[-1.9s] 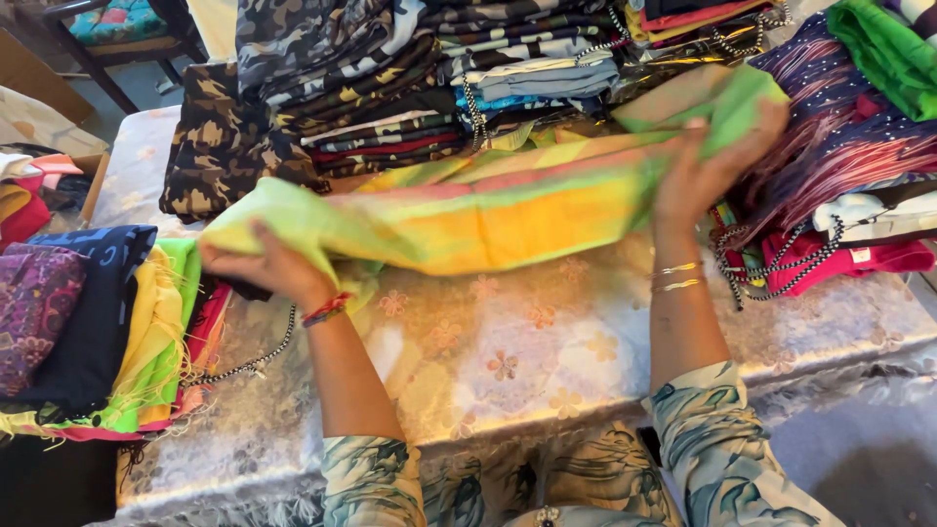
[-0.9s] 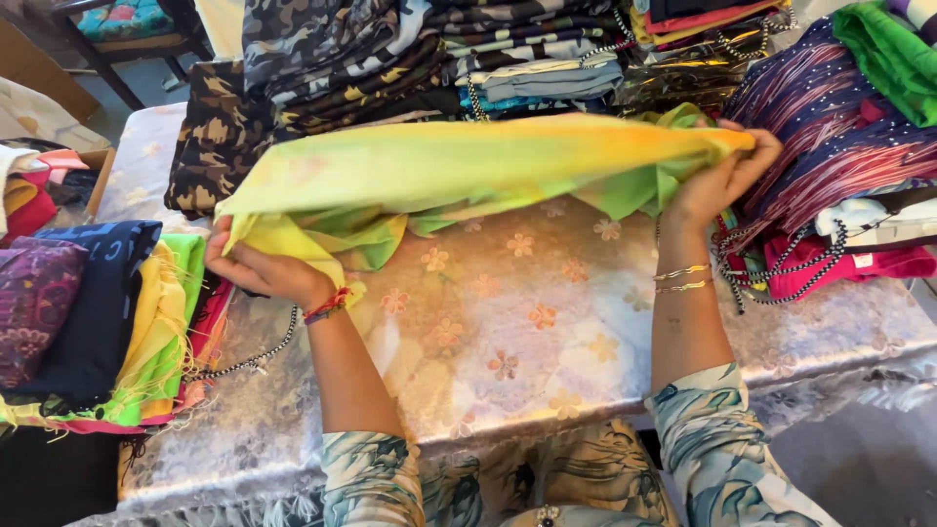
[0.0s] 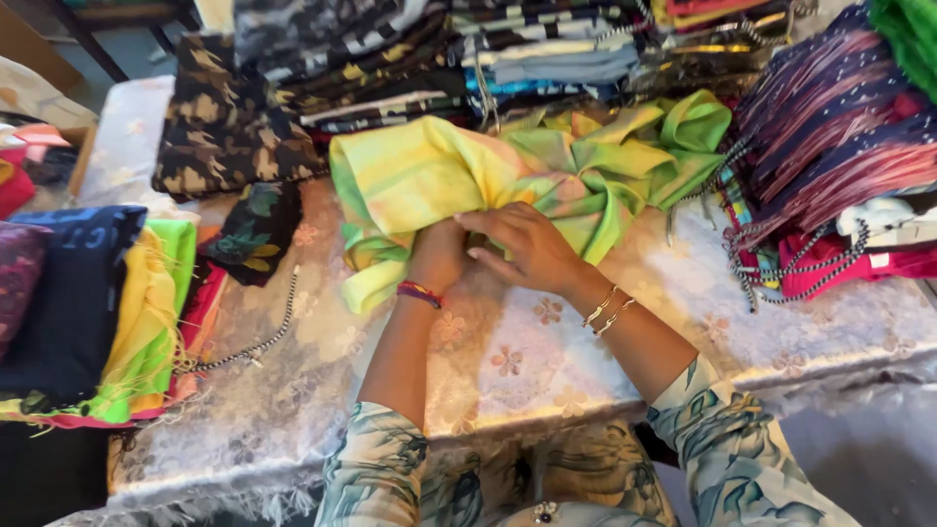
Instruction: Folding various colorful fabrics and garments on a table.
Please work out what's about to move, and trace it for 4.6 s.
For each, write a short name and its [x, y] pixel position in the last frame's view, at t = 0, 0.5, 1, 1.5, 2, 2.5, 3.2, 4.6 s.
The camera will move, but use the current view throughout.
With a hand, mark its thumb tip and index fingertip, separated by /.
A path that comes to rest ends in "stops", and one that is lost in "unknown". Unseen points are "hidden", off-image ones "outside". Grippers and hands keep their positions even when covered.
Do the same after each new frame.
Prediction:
green and yellow striped scarf: [512, 179] [537, 204] [523, 234] [521, 230] [526, 196] [537, 185] [558, 198] [570, 195]
left hand: [478, 238]/[478, 231] [505, 241]/[499, 223] [499, 247]/[494, 229] [499, 254]/[493, 236] [443, 223]/[424, 204] [375, 207]/[365, 199] [467, 228]/[467, 210] [510, 238]/[500, 235]
right hand: [476, 258]/[461, 223] [491, 478]/[585, 523] outside [483, 489]/[496, 488] [551, 240]/[544, 218] [657, 176]/[677, 137] [609, 165]/[605, 158] [575, 182]/[580, 178]

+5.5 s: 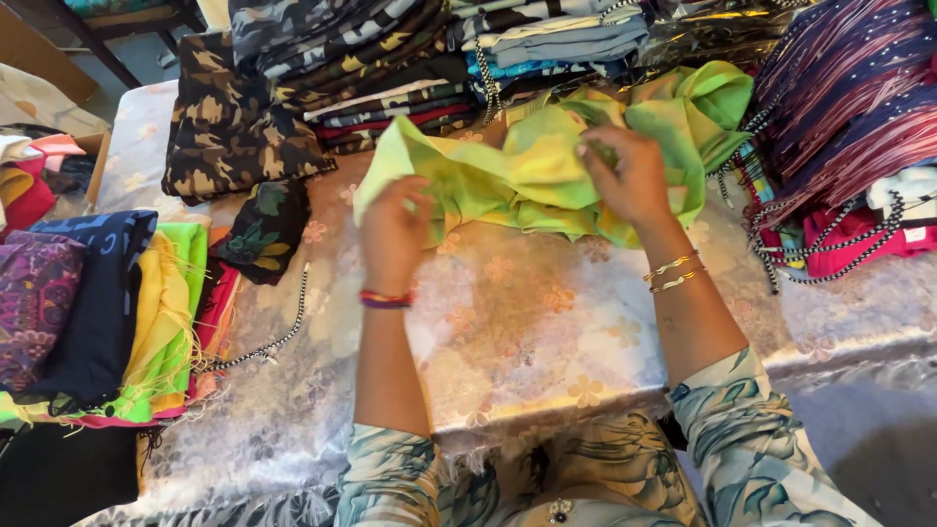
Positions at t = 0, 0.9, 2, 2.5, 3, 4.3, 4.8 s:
green and yellow striped scarf: [549, 164] [550, 163] [576, 162] [598, 164] [551, 180] [533, 168] [496, 176]
left hand: [423, 197]/[418, 182] [395, 212]/[396, 196] [512, 218]/[499, 173] [480, 212]/[486, 199] [323, 181]/[331, 179] [381, 173]/[384, 161] [273, 191]/[269, 176]
right hand: [587, 147]/[588, 139] [549, 212]/[539, 205] [519, 218]/[507, 198] [527, 220]/[517, 187] [602, 169]/[602, 139] [557, 166]/[557, 148] [609, 155]/[602, 132]

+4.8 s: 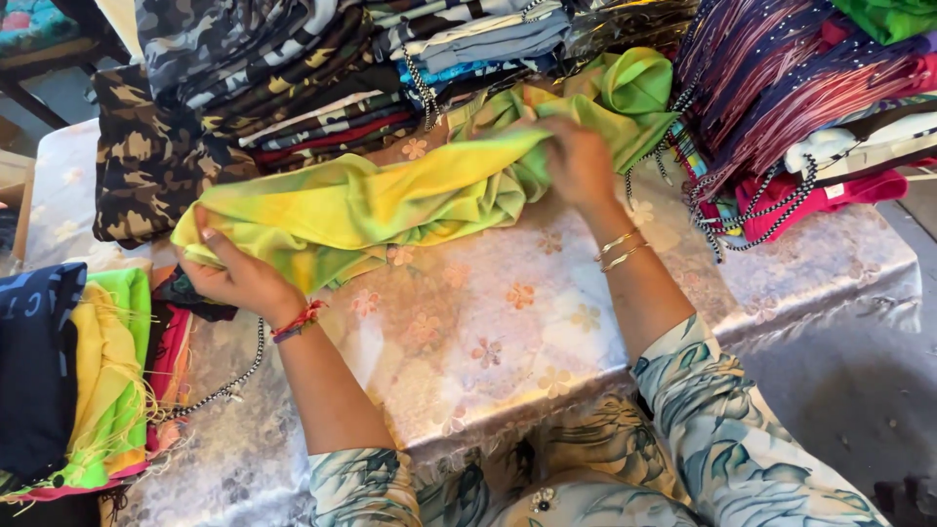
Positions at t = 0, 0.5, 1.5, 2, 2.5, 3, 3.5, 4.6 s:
green and yellow striped scarf: [439, 183] [429, 182] [486, 159] [425, 176] [372, 212] [414, 160] [424, 152] [348, 210]
left hand: [206, 229]/[200, 214] [194, 244]/[152, 241] [435, 227]/[435, 213] [238, 218]/[232, 205] [179, 247]/[163, 234] [275, 214]/[259, 201] [297, 196]/[288, 203] [155, 284]/[150, 258]
right hand: [549, 148]/[539, 126] [530, 155]/[531, 122] [459, 224]/[456, 204] [548, 135]/[552, 119] [508, 198]/[499, 182] [573, 114]/[589, 80] [489, 185]/[478, 173] [494, 191]/[479, 168]

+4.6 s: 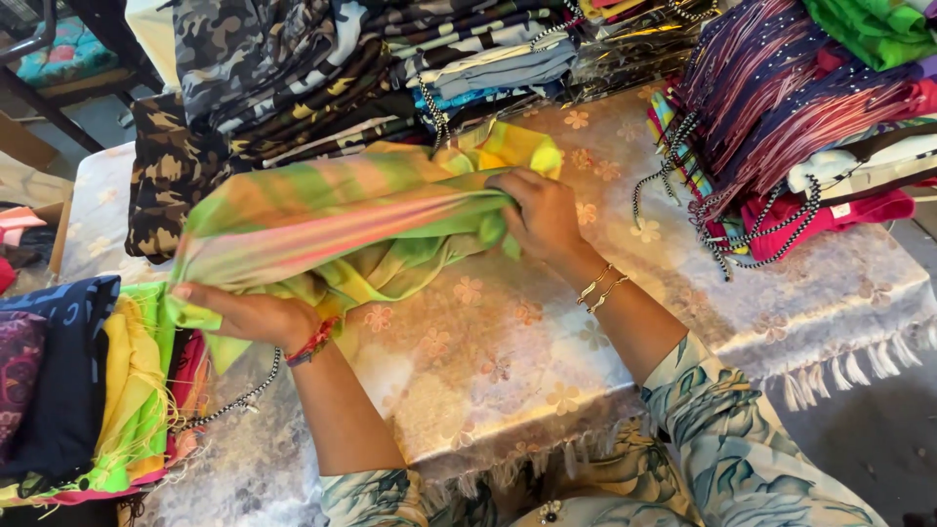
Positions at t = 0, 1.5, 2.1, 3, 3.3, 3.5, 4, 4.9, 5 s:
green and yellow striped scarf: [366, 222] [311, 273] [406, 258] [375, 268] [372, 271] [371, 272] [373, 272] [380, 261] [372, 262]
left hand: [186, 288]/[181, 265] [358, 285]/[357, 249] [356, 227]/[346, 209] [429, 234]/[423, 230] [418, 226]/[412, 214] [429, 233]/[428, 206] [439, 235]/[447, 227] [201, 263]/[184, 266] [161, 285]/[146, 294]
right hand: [505, 207]/[491, 185] [473, 406]/[486, 414] [504, 185]/[490, 172] [508, 214]/[487, 197] [494, 229]/[496, 221] [478, 223]/[478, 218] [462, 255]/[459, 254] [520, 255]/[533, 239] [546, 241]/[551, 223]

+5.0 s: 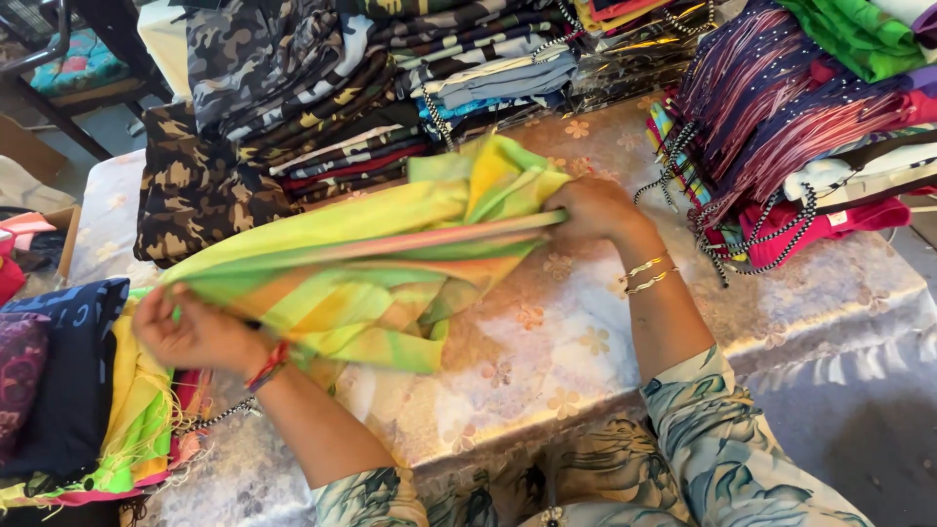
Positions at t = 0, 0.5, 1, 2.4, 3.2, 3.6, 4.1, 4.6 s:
green and yellow striped scarf: [381, 261] [408, 240] [397, 247] [492, 168] [511, 174] [508, 178] stops
left hand: [178, 281]/[164, 289] [109, 332]/[103, 339] [112, 345]/[74, 354] [277, 241]/[263, 218] [385, 306]/[405, 285] [438, 372]/[462, 364] [364, 265]/[360, 246] [418, 360]/[445, 347]
right hand: [549, 242]/[554, 224] [608, 165]/[644, 123] [589, 217]/[612, 167] [619, 167]/[645, 111] [498, 233]/[492, 199] [512, 200]/[505, 193] [544, 185]/[535, 175] [519, 211]/[512, 209]

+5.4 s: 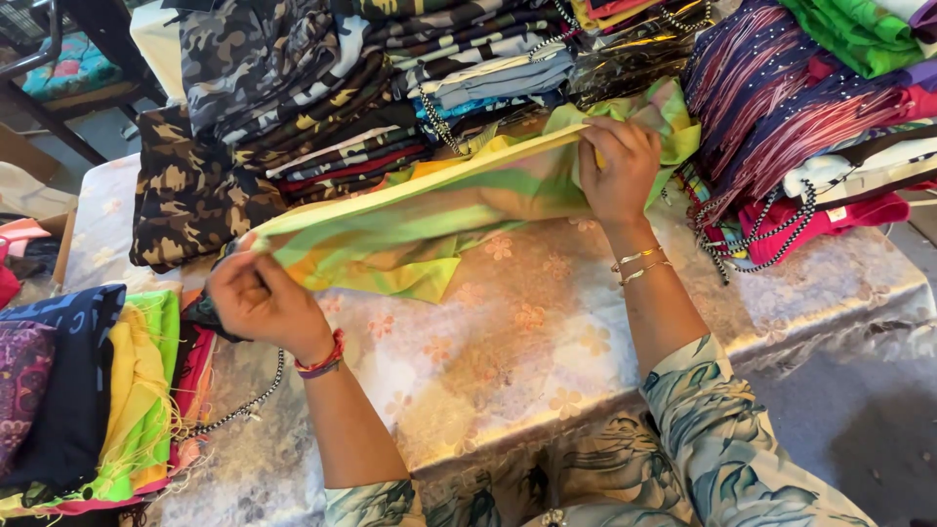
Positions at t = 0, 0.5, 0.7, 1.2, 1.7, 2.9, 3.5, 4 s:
green and yellow striped scarf: [468, 198] [509, 197] [508, 197] [525, 194] [449, 188] [466, 190] [498, 180] [450, 207]
left hand: [258, 252]/[248, 252] [418, 287]/[406, 252] [436, 284]/[395, 228] [482, 312]/[491, 297] [321, 250]/[274, 221] [295, 273]/[292, 264] [459, 260]/[454, 238] [320, 243]/[316, 227]
right hand: [583, 140]/[583, 132] [557, 223]/[542, 207] [561, 233]/[548, 221] [576, 182]/[569, 170] [582, 156]/[567, 145] [538, 194]/[533, 189] [473, 255]/[464, 244] [481, 253]/[479, 240]

